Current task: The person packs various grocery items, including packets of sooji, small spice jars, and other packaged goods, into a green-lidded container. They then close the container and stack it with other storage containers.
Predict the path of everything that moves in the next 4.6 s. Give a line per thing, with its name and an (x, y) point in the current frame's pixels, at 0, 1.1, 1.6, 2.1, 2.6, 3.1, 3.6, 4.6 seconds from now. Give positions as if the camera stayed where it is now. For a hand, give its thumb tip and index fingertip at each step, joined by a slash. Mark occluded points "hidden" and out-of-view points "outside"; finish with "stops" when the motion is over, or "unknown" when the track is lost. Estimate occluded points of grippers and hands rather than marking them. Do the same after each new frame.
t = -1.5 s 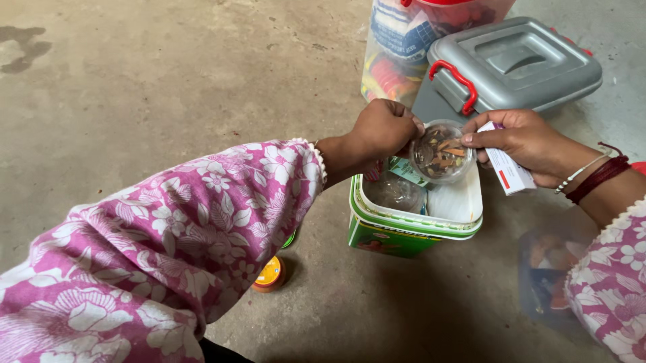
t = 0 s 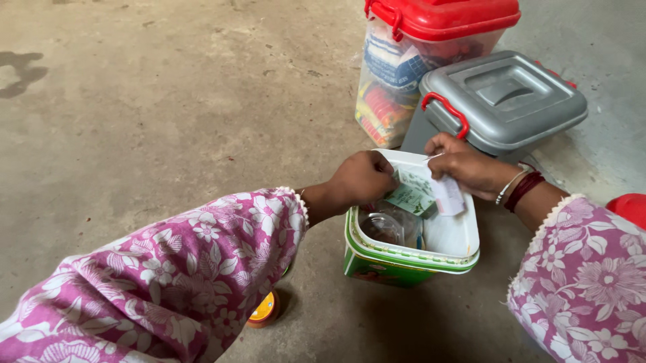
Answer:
clear round plastic spice container: (390, 226) (420, 228) (427, 243) (408, 231) (386, 217) stops
slim white and purple box: (445, 188) (447, 173) (448, 168) (442, 167) (442, 212) (415, 226) (432, 223) (432, 223)
small jar with orange lid: (262, 308) (262, 308) (262, 308) (262, 308) (262, 308) (262, 308) (260, 297) (359, 172)
left hand: (393, 187)/(387, 179) (422, 238)/(403, 208) (413, 250)/(408, 237) (408, 248)/(408, 239) (407, 207)/(402, 195) (306, 174)/(297, 181) (245, 314)/(272, 281) (378, 169)/(355, 144)
right hand: (427, 173)/(421, 161) (462, 150)/(460, 144) (465, 145)/(465, 139) (461, 146)/(461, 140) (448, 206)/(447, 193) (429, 220)/(430, 218) (412, 183)/(411, 177) (369, 206)/(371, 158)

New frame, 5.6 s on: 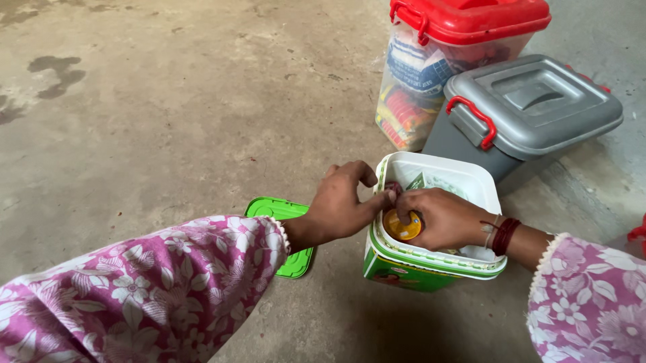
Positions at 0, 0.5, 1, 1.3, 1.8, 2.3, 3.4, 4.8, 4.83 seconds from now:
small jar with orange lid: (234, 273) (234, 273) (234, 273) (234, 273) (233, 274) (285, 250) (346, 194) (468, 196) (466, 201)
left hand: (390, 198)/(370, 184) (378, 195)/(360, 193) (354, 200)/(337, 199) (262, 273)/(260, 235) (247, 286)/(252, 259) (302, 256)/(293, 226) (357, 143)/(356, 195) (471, 164)/(448, 194) (469, 169)/(447, 199)
right hand: (406, 243)/(407, 223) (411, 243)/(398, 234) (384, 195)/(383, 188) (292, 271)/(292, 258) (294, 283)/(297, 276) (301, 226)/(305, 236) (368, 151)/(344, 184) (469, 215)/(460, 176) (467, 226)/(460, 180)

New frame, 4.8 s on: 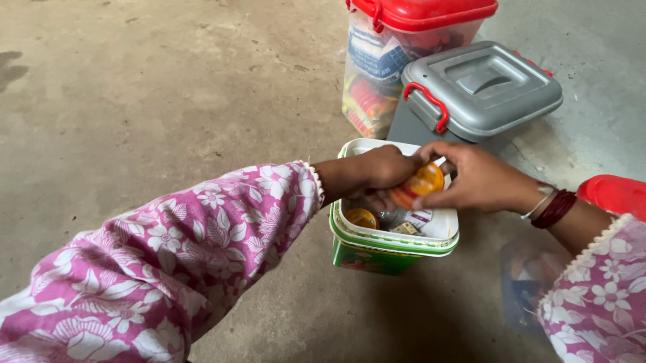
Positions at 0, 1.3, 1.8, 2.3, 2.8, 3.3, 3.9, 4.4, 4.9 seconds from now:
small jar with orange lid: (419, 183) (396, 208) (396, 208) (396, 208) (401, 208) (403, 205) (389, 185) (389, 178) (378, 191)
small green tulsi drops box: (401, 179) (401, 179) (401, 179) (404, 177) (418, 172) (423, 173) (426, 181) (417, 176) (417, 176)
left hand: (424, 152)/(406, 183) (370, 170)/(371, 162) (384, 181)/(385, 171) (385, 184)/(381, 158) (402, 202)/(386, 185) (405, 221)/(390, 196) (380, 198)/(380, 170) (388, 201)/(371, 169) (365, 177)/(365, 164)
right hand: (420, 207)/(416, 163) (441, 180)/(420, 153) (433, 200)/(414, 177) (423, 185)/(401, 160) (428, 183)/(430, 157) (438, 185)/(427, 159) (431, 184)/(425, 163) (427, 219)/(431, 211) (397, 201)/(392, 172)

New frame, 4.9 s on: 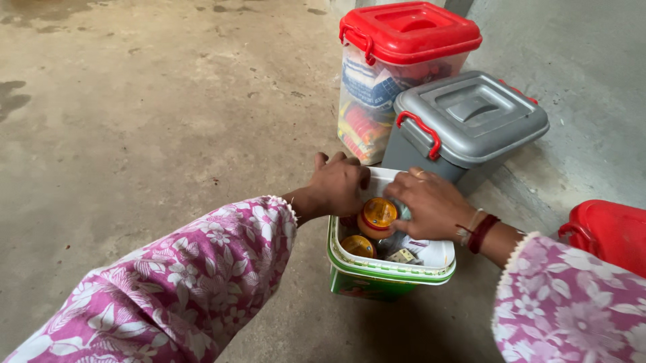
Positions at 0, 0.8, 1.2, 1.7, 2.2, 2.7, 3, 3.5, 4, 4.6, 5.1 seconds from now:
green square plastic lid: (229, 229) (229, 229) (235, 238) (217, 244) (183, 241) (185, 245) (179, 241) (154, 257) (144, 276) (308, 169) (408, 227)
left hand: (362, 202)/(362, 189) (287, 285)/(264, 275) (272, 287)/(262, 273) (233, 262)/(230, 252) (224, 247)/(195, 232) (225, 246)/(208, 254) (206, 235)/(202, 247) (195, 246)/(201, 252) (192, 268)/(195, 268) (271, 176)/(271, 180) (344, 209)/(335, 214)
right hand: (394, 226)/(388, 197) (370, 275)/(377, 246) (362, 286)/(364, 255) (296, 291)/(292, 271) (266, 260)/(268, 258) (269, 258)/(271, 261) (279, 245)/(280, 241) (278, 245)/(279, 247) (269, 273)/(287, 261) (378, 160)/(375, 135) (449, 224)/(453, 195)

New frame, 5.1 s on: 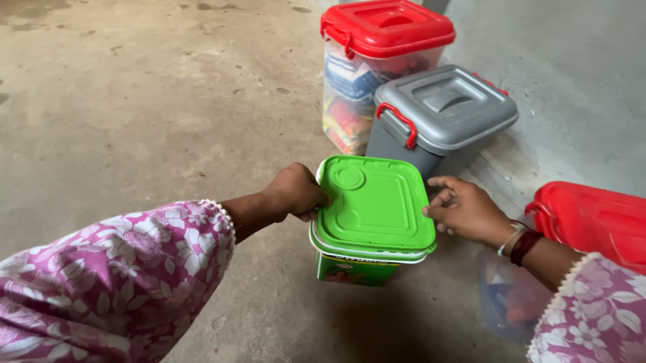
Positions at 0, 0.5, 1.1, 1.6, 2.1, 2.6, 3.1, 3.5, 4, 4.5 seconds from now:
green square plastic lid: (376, 204) (377, 202) (369, 204) (369, 204) (369, 198) (363, 204) (367, 212) (371, 218) (363, 187) (363, 187)
left hand: (327, 199)/(319, 205) (328, 198)/(319, 201) (328, 198)/(305, 199) (374, 196)/(358, 162) (361, 181)/(328, 159) (342, 186)/(303, 197) (369, 167)/(356, 143) (370, 175)/(354, 155) (304, 191)/(276, 190) (330, 243)/(309, 261)
right hand: (425, 211)/(429, 185) (424, 205)/(426, 187) (420, 208)/(419, 193) (377, 207)/(394, 165) (376, 212)/(389, 167) (372, 227)/(369, 193) (368, 191)/(377, 158) (369, 204)/(377, 167) (419, 198)/(425, 184) (415, 250)/(424, 243)

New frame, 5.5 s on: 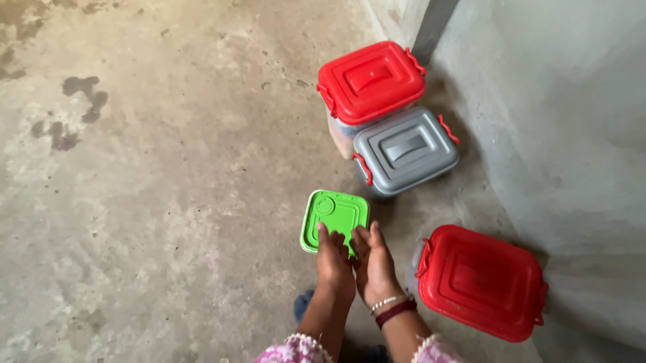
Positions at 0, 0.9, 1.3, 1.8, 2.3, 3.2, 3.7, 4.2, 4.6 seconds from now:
clear storage bin with red lid: (480, 282) (480, 282) (480, 282) (480, 282) (439, 281) (378, 262) (388, 267) (386, 269) (381, 270)
left hand: (318, 226)/(335, 228) (283, 80)/(307, 105) (319, 96)/(336, 127) (391, 159)/(401, 184) (414, 258)/(384, 257) (344, 241)/(344, 250) (349, 243)/(346, 250) (334, 252)/(332, 256) (331, 256)/(324, 271)
right hand: (378, 224)/(357, 224) (397, 85)/(366, 98) (410, 108)/(379, 119) (459, 183)/(426, 187) (489, 297)/(487, 298) (450, 249)/(447, 247) (455, 253)/(456, 255) stops

